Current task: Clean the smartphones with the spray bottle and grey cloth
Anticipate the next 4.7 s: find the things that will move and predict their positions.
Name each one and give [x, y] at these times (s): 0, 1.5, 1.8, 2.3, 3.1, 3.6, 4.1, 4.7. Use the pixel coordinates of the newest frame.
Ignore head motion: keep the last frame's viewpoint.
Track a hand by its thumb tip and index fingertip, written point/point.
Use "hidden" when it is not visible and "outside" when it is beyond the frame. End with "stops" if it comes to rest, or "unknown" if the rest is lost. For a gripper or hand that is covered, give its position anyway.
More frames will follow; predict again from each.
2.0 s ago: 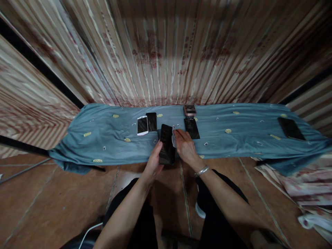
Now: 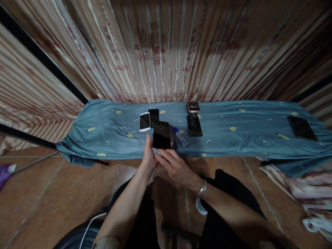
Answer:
black smartphone: [161, 138] [169, 140] [173, 147] [174, 147] [174, 149] [173, 149] [174, 145] [166, 138]
small light grey cloth: [156, 151] [165, 145] [170, 135] [173, 133] [174, 135] [173, 135] [177, 133] [173, 138]
left hand: [149, 133]/[162, 132] [157, 138]/[170, 138] [173, 143]/[174, 135] [176, 145]/[176, 137] [175, 146]/[176, 138] [175, 147]/[175, 137] [176, 146]/[173, 136] [167, 137]/[166, 130]
right hand: [164, 162]/[155, 156] [171, 152]/[161, 142] [175, 143]/[167, 132] [177, 138]/[171, 127] [177, 137]/[170, 127] [176, 136]/[171, 126] [179, 134]/[175, 125] [172, 134]/[169, 133]

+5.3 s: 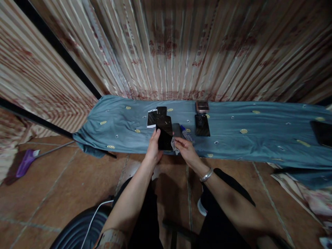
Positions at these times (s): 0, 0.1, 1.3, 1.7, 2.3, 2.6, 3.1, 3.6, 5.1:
black smartphone: [164, 132] [163, 131] [167, 136] [174, 136] [182, 145] [177, 146] [174, 135] [168, 132] [170, 135]
small light grey cloth: [175, 145] [174, 147] [164, 143] [170, 134] [184, 131] [179, 132] [169, 141] [164, 143] [177, 133]
left hand: [162, 128]/[164, 126] [159, 127]/[163, 125] [155, 129]/[171, 130] [168, 136]/[175, 133] [179, 140]/[182, 136] [172, 136]/[181, 134] [163, 133]/[172, 135] [156, 129]/[171, 131] [164, 133]/[172, 133]
right hand: [172, 141]/[169, 140] [171, 143]/[167, 142] [170, 154]/[160, 145] [175, 145]/[168, 137] [188, 132]/[182, 123] [183, 135]/[176, 125] [173, 148]/[165, 137] [169, 154]/[159, 144] [181, 138]/[174, 132]

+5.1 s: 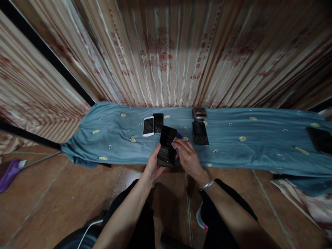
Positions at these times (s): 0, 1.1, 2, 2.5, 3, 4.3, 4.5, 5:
black smartphone: [167, 146] [173, 153] [174, 157] [170, 154] [167, 146] [168, 147] [170, 148] [174, 153]
small light grey cloth: [174, 143] [181, 139] [177, 140] [170, 144] [161, 154] [166, 151] [168, 148] [175, 142]
left hand: [160, 144]/[169, 144] [168, 150]/[175, 148] [168, 148]/[178, 147] [162, 145]/[174, 142] [155, 141]/[166, 146] [157, 141]/[168, 147] [160, 143]/[171, 146] [169, 148]/[177, 145]
right hand: [179, 149]/[172, 143] [185, 143]/[178, 136] [181, 144]/[174, 135] [174, 151]/[166, 142] [166, 164]/[157, 154] [171, 161]/[162, 152] [173, 157]/[164, 149] [177, 145]/[170, 137]

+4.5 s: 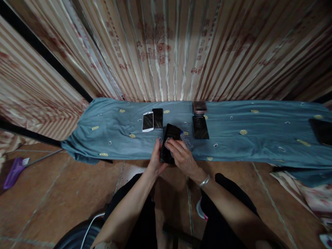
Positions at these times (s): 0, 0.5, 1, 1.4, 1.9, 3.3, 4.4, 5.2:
black smartphone: [170, 143] [174, 148] [174, 147] [171, 143] [167, 141] [164, 138] [173, 144] [179, 145]
small light grey cloth: [168, 142] [174, 137] [181, 135] [180, 136] [175, 139] [171, 147] [172, 142] [181, 134]
left hand: [160, 138]/[170, 141] [169, 143]/[177, 140] [167, 143]/[176, 139] [164, 140]/[174, 137] [160, 138]/[169, 136] [157, 137]/[165, 136] [163, 138]/[175, 139] [172, 138]/[181, 136]
right hand: [173, 152]/[164, 144] [177, 140]/[170, 132] [184, 136]/[177, 127] [183, 137]/[176, 129] [180, 142]/[171, 135] [175, 153]/[166, 146] [176, 149]/[168, 140] [185, 134]/[179, 124]

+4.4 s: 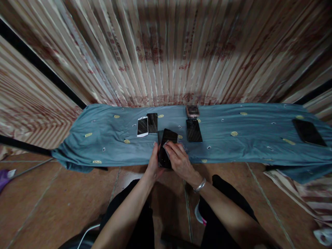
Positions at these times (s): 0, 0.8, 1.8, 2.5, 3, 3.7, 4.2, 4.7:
black smartphone: [168, 148] [173, 149] [167, 146] [166, 147] [167, 146] [174, 152] [175, 148] [173, 145]
small light grey cloth: [166, 146] [175, 138] [165, 135] [165, 136] [165, 137] [176, 136] [181, 135] [182, 134]
left hand: [158, 143]/[169, 143] [166, 142]/[175, 140] [164, 142]/[169, 140] [165, 143]/[169, 139] [165, 142]/[170, 142] [171, 143]/[177, 141] [170, 142]/[176, 140] [167, 141]/[173, 139]
right hand: [170, 154]/[162, 144] [179, 138]/[172, 128] [170, 147]/[163, 135] [170, 148]/[163, 137] [169, 149]/[162, 138] [179, 133]/[174, 129] [184, 133]/[179, 130] [184, 130]/[181, 133]

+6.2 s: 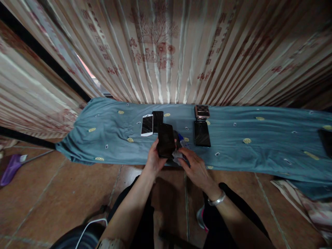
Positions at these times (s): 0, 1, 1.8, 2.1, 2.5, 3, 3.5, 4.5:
black smartphone: [166, 140] [171, 141] [179, 152] [182, 158] [182, 158] [179, 151] [175, 147] [167, 142]
small light grey cloth: [177, 156] [169, 160] [176, 150] [184, 141] [186, 140] [190, 141] [184, 142] [175, 154]
left hand: [160, 138]/[169, 134] [166, 142]/[167, 134] [172, 149]/[178, 145] [180, 150]/[182, 143] [179, 151]/[180, 144] [174, 146]/[177, 140] [168, 144]/[173, 139] [161, 140]/[166, 136]
right hand: [180, 158]/[176, 150] [172, 162]/[166, 155] [179, 151]/[173, 143] [186, 141]/[183, 132] [189, 139]/[183, 134] [192, 139]/[189, 134] [188, 144]/[184, 137] [179, 157]/[174, 150]

